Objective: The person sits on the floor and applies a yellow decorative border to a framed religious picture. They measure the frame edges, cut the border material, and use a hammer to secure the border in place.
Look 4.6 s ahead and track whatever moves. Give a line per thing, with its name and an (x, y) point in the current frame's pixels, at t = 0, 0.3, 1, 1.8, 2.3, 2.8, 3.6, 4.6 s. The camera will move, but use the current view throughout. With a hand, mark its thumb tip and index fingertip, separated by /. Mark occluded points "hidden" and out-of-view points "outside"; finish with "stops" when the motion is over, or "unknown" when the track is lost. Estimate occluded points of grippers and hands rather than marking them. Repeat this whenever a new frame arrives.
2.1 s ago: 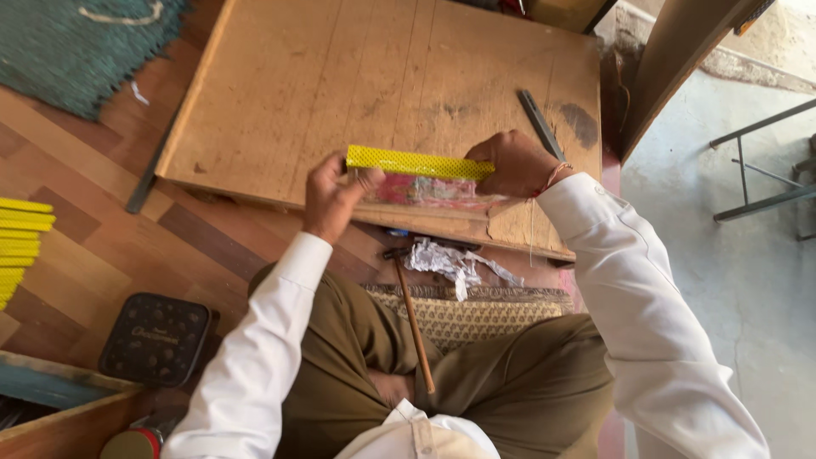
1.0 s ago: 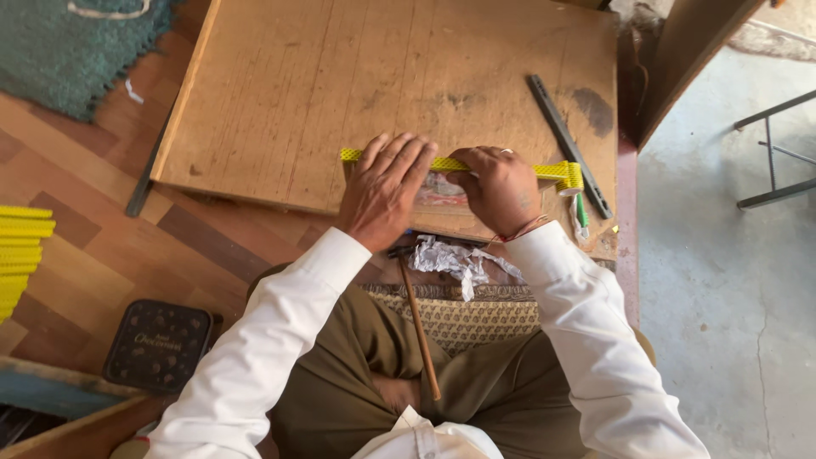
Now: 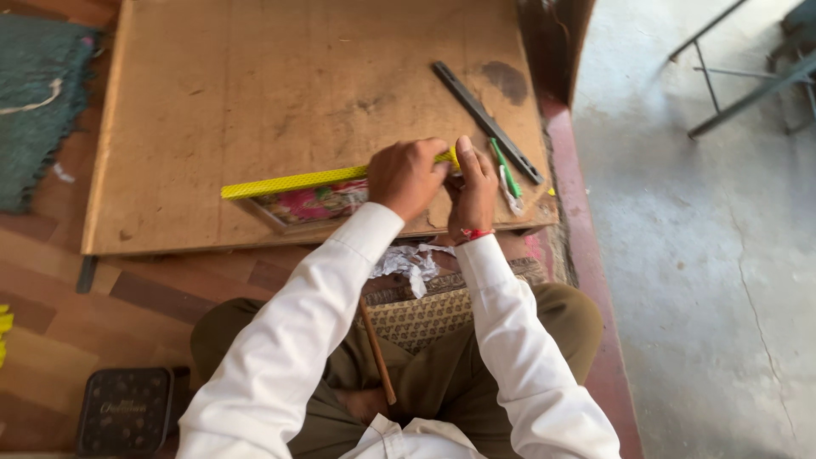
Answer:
framed religious picture: (338, 198) (335, 201) (335, 191) (358, 194) stops
roll of yellow dotted border tape: (455, 156) (470, 154) (442, 218) (419, 272) (416, 274) (412, 277) (284, 274) (287, 265)
left hand: (447, 162)/(441, 160) (414, 180)/(404, 173) (246, 187)/(211, 165) (308, 204)/(301, 196) (370, 265)/(366, 252) (410, 302)/(412, 291) (307, 272)/(289, 264) (305, 260)/(299, 261)
right hand: (464, 147)/(457, 145) (460, 148)/(469, 137) (411, 162)/(414, 152) (417, 231)/(414, 233) (421, 243)/(416, 247) (420, 241)/(415, 242) (433, 238)/(429, 238) (423, 258)/(428, 254)

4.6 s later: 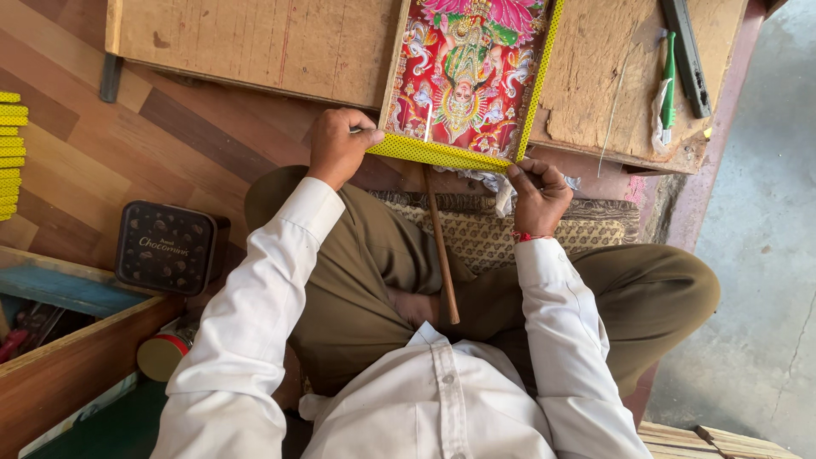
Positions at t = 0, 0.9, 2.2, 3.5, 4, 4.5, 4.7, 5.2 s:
framed religious picture: (469, 64) (466, 54) (543, 39) (539, 57) (530, 50) (522, 58) (505, 43) (497, 45)
roll of yellow dotted border tape: (361, 135) (378, 154) (515, 209) (691, 64) (691, 59) (727, 43) (729, 32) (730, 28)
left hand: (381, 134)/(373, 133) (394, 144)/(388, 147) (471, 113)/(437, 33) outside outside outside outside outside
right hand: (513, 168)/(521, 166) (532, 140)/(541, 142) (541, 151)/(552, 132) (626, 51)/(640, 15) outside (596, 24)/outside (597, 22)/outside (575, 14)/outside

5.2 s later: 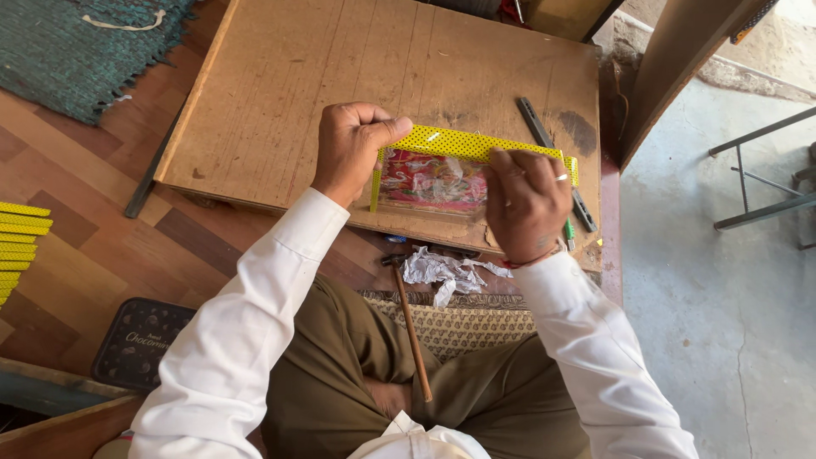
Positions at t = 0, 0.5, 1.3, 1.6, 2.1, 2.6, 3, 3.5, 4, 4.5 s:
framed religious picture: (446, 179) (449, 179) (452, 177) (454, 182) (462, 190) (460, 201) (460, 211) (458, 220) (457, 233) (466, 199)
roll of yellow dotted border tape: (570, 171) (569, 172) (564, 168) (569, 179) (569, 204) (566, 213) (563, 222) (560, 229) (557, 242) (562, 212)
clear glass strip: hidden hidden (557, 226) (575, 214) (518, 222) (511, 195) (504, 173) (492, 167) (476, 174) hidden
left hand: (405, 126)/(400, 134) (400, 126)/(396, 139) (394, 118)/(391, 129) (394, 130)/(393, 140) (395, 165)/(395, 180) (393, 179)/(397, 190) (395, 191)/(397, 199) (397, 202)/(399, 207) (395, 215)/(396, 217) (397, 177)/(398, 191)
right hand: (488, 163)/(493, 149) (476, 161)/(465, 151) (527, 243)/(538, 247) (589, 227)/(589, 220) (526, 233)/(532, 194) (508, 223)/(518, 188) (501, 248)/(494, 228) (479, 255)/(473, 236) (474, 241)/(466, 226) (609, 226)/(654, 206)

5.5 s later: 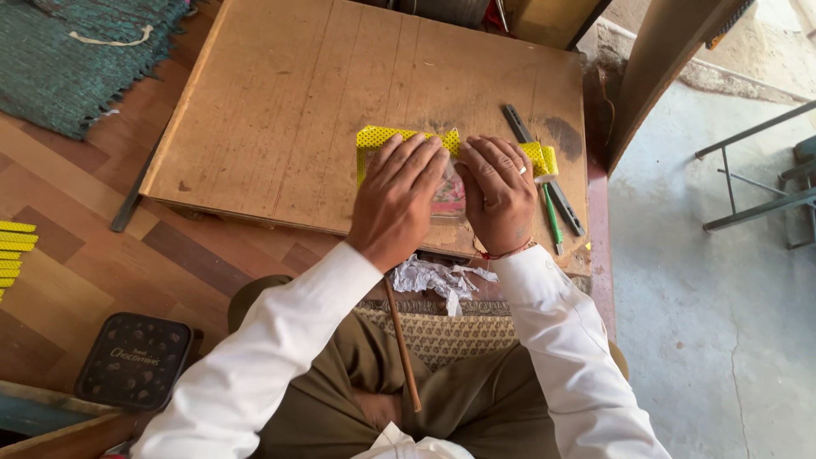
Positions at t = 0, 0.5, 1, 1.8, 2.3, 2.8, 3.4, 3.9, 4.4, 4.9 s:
framed religious picture: (446, 179) (440, 176) (430, 175) (430, 182) (437, 170) (436, 175) (424, 186) (425, 188) (435, 189) (438, 184)
roll of yellow dotted border tape: (546, 161) (548, 153) (547, 156) (544, 161) (544, 163) (543, 163) (547, 173) (550, 172) (550, 165) (536, 192)
left hand: (432, 179)/(436, 151) (427, 144)/(435, 129) (386, 147)/(372, 130) (443, 160)/(436, 135) (431, 156)/(454, 122) (427, 151)/(458, 128) (461, 139)/(449, 143) (456, 144)/(437, 151) (446, 167)/(450, 144) (415, 143)/(414, 128)
right hand: (463, 162)/(464, 146) (455, 154)/(461, 130) (515, 159)/(514, 136) (419, 228)/(440, 220) (400, 228)/(425, 211) (399, 235)/(419, 198) (452, 170)/(476, 135) (453, 175)/(461, 151) (459, 163)/(455, 145) (524, 167)/(518, 145)

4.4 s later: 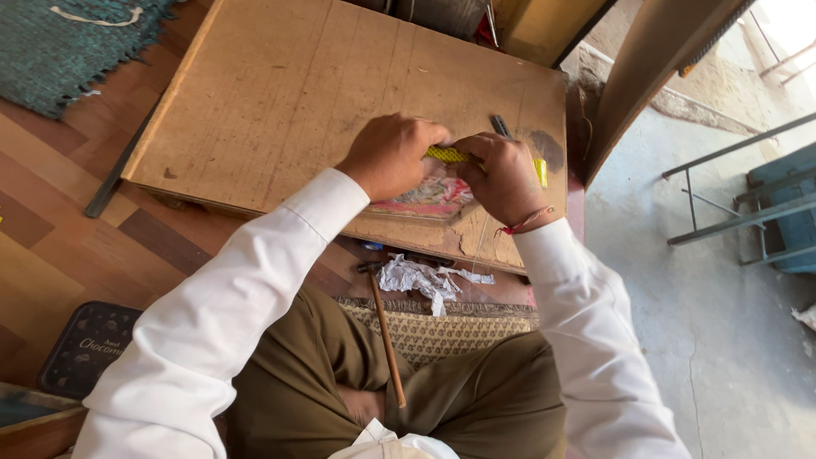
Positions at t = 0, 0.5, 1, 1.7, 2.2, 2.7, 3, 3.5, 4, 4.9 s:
framed religious picture: (431, 189) (433, 184) (419, 172) (390, 205) (388, 205) (391, 206) (388, 207) (391, 213) (392, 211) (393, 207)
roll of yellow dotted border tape: (541, 172) (527, 197) (513, 221) (433, 286) (434, 287) (283, 258) (277, 243) (282, 239) (285, 238) (292, 251)
left hand: (442, 168)/(447, 147) (415, 143)/(415, 129) (386, 252)/(388, 248) (347, 215)/(336, 192) (426, 310)/(431, 297) (304, 266)/(289, 253) (298, 255)/(274, 249) (303, 246)/(297, 230) (303, 237)/(298, 232) (308, 244)/(304, 242)
right hand: (455, 166)/(452, 148) (516, 173)/(510, 152) (497, 177)/(497, 178) (448, 254)/(439, 254) (447, 260)/(440, 260) (451, 262)/(446, 266) (457, 263)/(448, 266) (450, 283)/(456, 277) (450, 277)/(455, 275) (448, 273)/(460, 257)

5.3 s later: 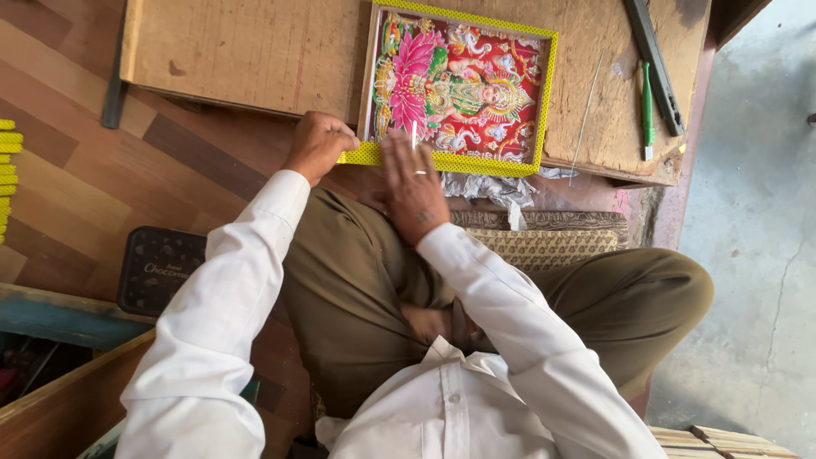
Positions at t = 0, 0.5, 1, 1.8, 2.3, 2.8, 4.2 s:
framed religious picture: (456, 89) (459, 90) (504, 114) (480, 75) (494, 75) (485, 69) (505, 60)
roll of yellow dotted border tape: (342, 153) (340, 159) (421, 216) (536, 153) (634, 99) hidden (653, 71)
left hand: (356, 141)/(355, 141) (360, 139)/(359, 141) (419, 194)/(414, 183) (474, 31)/(488, 30) (513, 18)/(500, 34) (516, 6)/(493, 23) outside
right hand: (379, 189)/(391, 137) (433, 175)/(437, 168) (493, 157)/(498, 150) (524, 71)/(504, 45) (608, 60)/(610, 61) (617, 30)/(615, 28) (425, 33)/outside

